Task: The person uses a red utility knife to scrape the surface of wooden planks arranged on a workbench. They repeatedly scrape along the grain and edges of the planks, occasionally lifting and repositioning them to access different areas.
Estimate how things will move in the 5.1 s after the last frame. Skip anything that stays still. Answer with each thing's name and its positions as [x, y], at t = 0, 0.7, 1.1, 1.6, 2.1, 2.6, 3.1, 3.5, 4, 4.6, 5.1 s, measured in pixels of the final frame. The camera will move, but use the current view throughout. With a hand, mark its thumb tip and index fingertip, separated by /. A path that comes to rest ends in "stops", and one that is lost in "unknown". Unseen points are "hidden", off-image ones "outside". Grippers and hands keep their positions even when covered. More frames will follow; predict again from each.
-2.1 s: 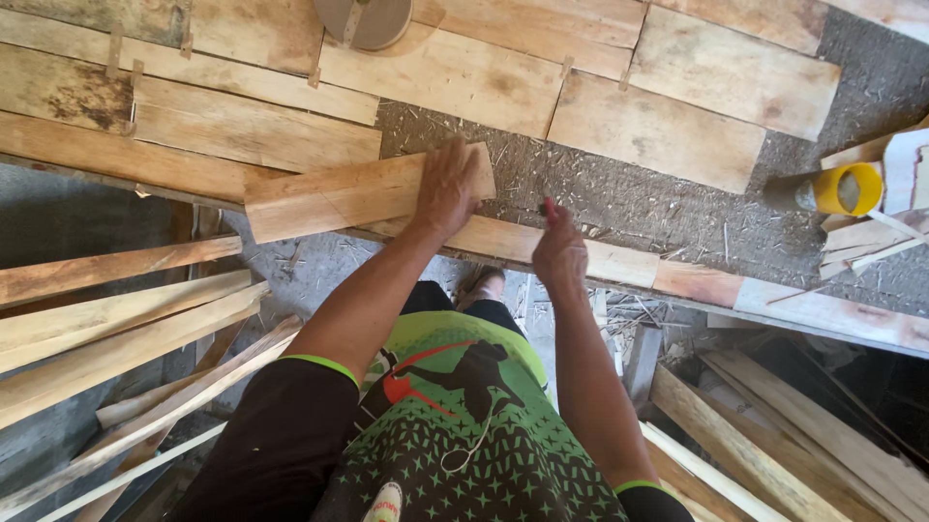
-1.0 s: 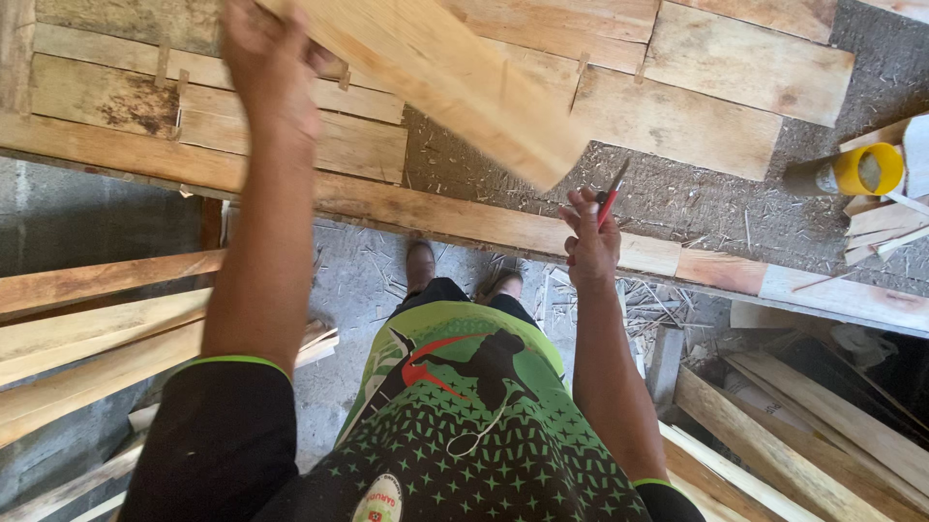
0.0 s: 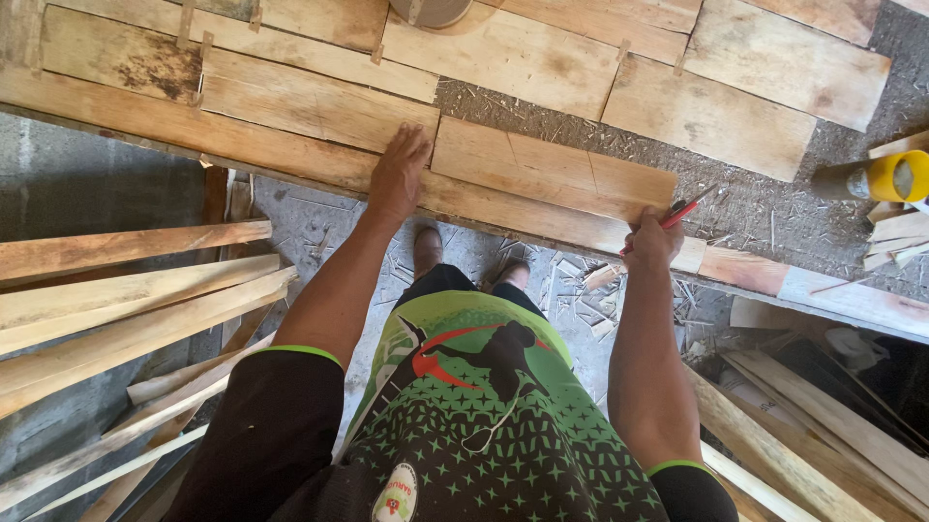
red utility knife: [679, 213] [675, 216] [665, 200] [663, 198] [673, 205] stops
left hand: [413, 170]/[429, 139] [413, 172]/[435, 143] [413, 172]/[433, 146] [415, 169]/[433, 145] [436, 156]/[435, 152] [435, 153]/[437, 152] [439, 154]/[418, 142] [435, 153]/[419, 139] [437, 156]/[428, 121] [436, 156]/[427, 113] [436, 155]/[428, 112]

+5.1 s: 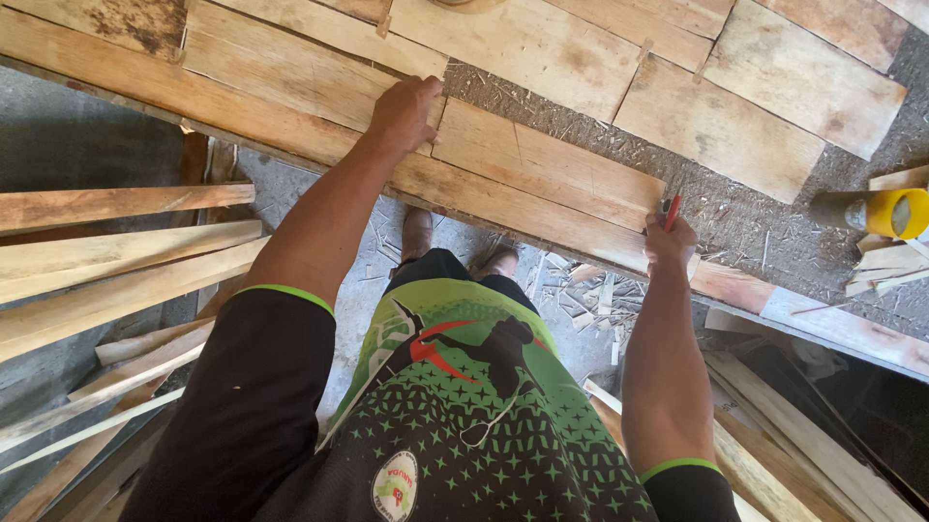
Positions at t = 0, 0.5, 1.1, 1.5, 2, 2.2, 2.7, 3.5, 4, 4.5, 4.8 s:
left hand: [439, 141]/[434, 94] [409, 165]/[399, 135] [427, 181]/[407, 136] [434, 166]/[429, 126] [431, 164]/[428, 134] [431, 164]/[428, 135] [437, 172]/[429, 136] [430, 176]/[406, 136] [438, 170]/[420, 130] [461, 174]/[453, 135] [460, 174]/[453, 136]

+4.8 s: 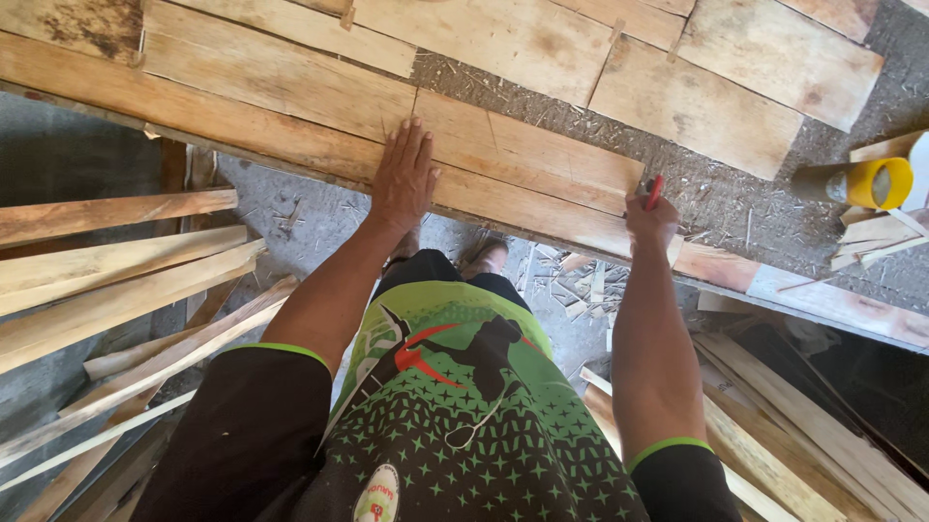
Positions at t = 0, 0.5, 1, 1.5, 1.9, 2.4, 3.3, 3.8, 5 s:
red utility knife: [655, 190] [650, 190] [656, 194] [679, 259] [647, 285] [626, 284] [707, 287] [804, 275] [802, 331]
narrow knotted wooden plank: hidden hidden hidden hidden hidden hidden [864, 226] [864, 226] [817, 254]
left hand: [437, 169]/[428, 132] [435, 171]/[424, 134] [434, 169]/[424, 133] [456, 203]/[437, 160] [405, 114]/[398, 79] [396, 100]/[392, 61] [498, 210]/[491, 199] [665, 259]/[665, 243] [810, 288]/[791, 272]
right hand: [630, 197]/[636, 207] [625, 197]/[629, 206] [631, 199]/[636, 207] [654, 256]/[655, 259] [625, 282]/[628, 284] [604, 277]/[608, 279] [695, 276]/[691, 281] [797, 257]/[791, 262] [790, 314]/[783, 318]

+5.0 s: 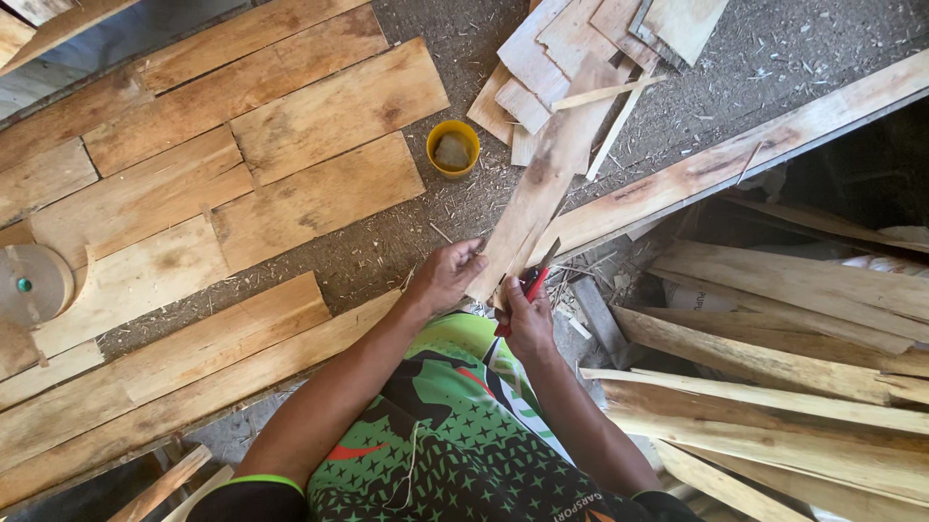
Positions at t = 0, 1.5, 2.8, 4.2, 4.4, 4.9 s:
red utility knife: [537, 281] [467, 133] [744, 96] [643, 92] [584, 108] [510, 126]
narrow knotted wooden plank: [546, 177] [363, 129] [410, 129] [421, 131] [440, 122] [495, 98]
yellow plastic cup: [453, 149] [465, 135] [736, 88] [749, 101] stops
stack of pale wood offcuts: [602, 32] [602, 32] [602, 32] [682, 7] [667, 38] [667, 38]
left hand: [488, 257]/[484, 241] [389, 227]/[387, 222] [401, 216]/[400, 207] [406, 216]/[407, 210] [418, 207]/[425, 208] [419, 220]/[417, 208]
right hand: [512, 277]/[513, 282] [446, 158]/[473, 107] [720, 73]/[799, 84] [629, 106]/[655, 87] [560, 106]/[566, 104] [483, 115]/[488, 118]

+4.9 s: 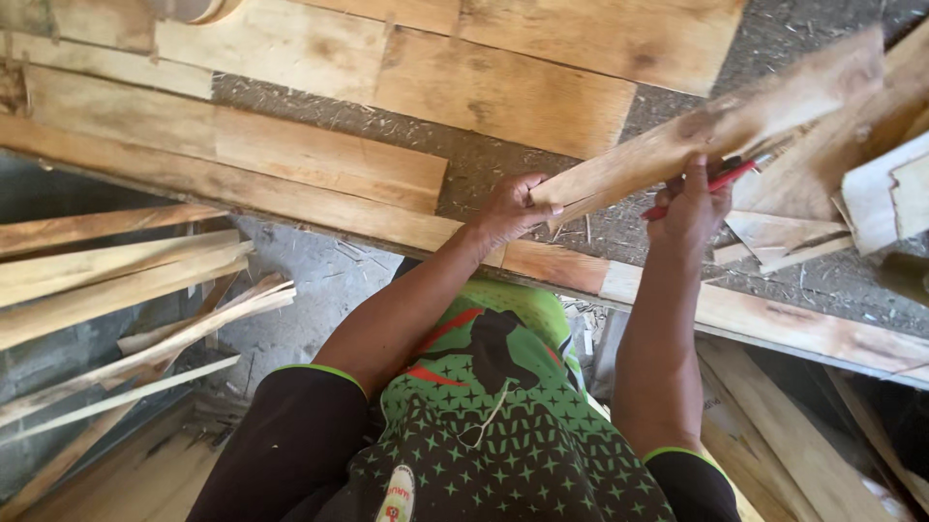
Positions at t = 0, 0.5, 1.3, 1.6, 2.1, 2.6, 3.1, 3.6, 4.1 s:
red utility knife: [718, 183] [647, 178] [552, 194] [535, 190] [541, 177] [592, 220] [530, 270] [503, 254] [524, 234]
narrow knotted wooden plank: [707, 130] [623, 136] [532, 150] [522, 145] [493, 132] [426, 166] [438, 139] [500, 109] [519, 104]
left hand: [559, 210]/[561, 195] [472, 178]/[485, 164] [412, 158]/[413, 156] [397, 165]/[397, 156] [378, 193]/[381, 168] [302, 145]/[306, 117] [369, 46]/[369, 48] [495, 182]/[483, 140] [484, 180]/[487, 135]
right hand: [701, 153]/[702, 158] [628, 154]/[629, 160] [531, 172]/[540, 172] [513, 165]/[520, 169] [524, 150]/[532, 154] [553, 217]/[572, 205] [506, 274]/[512, 268] [480, 245]/[489, 242] [499, 229]/[506, 229]

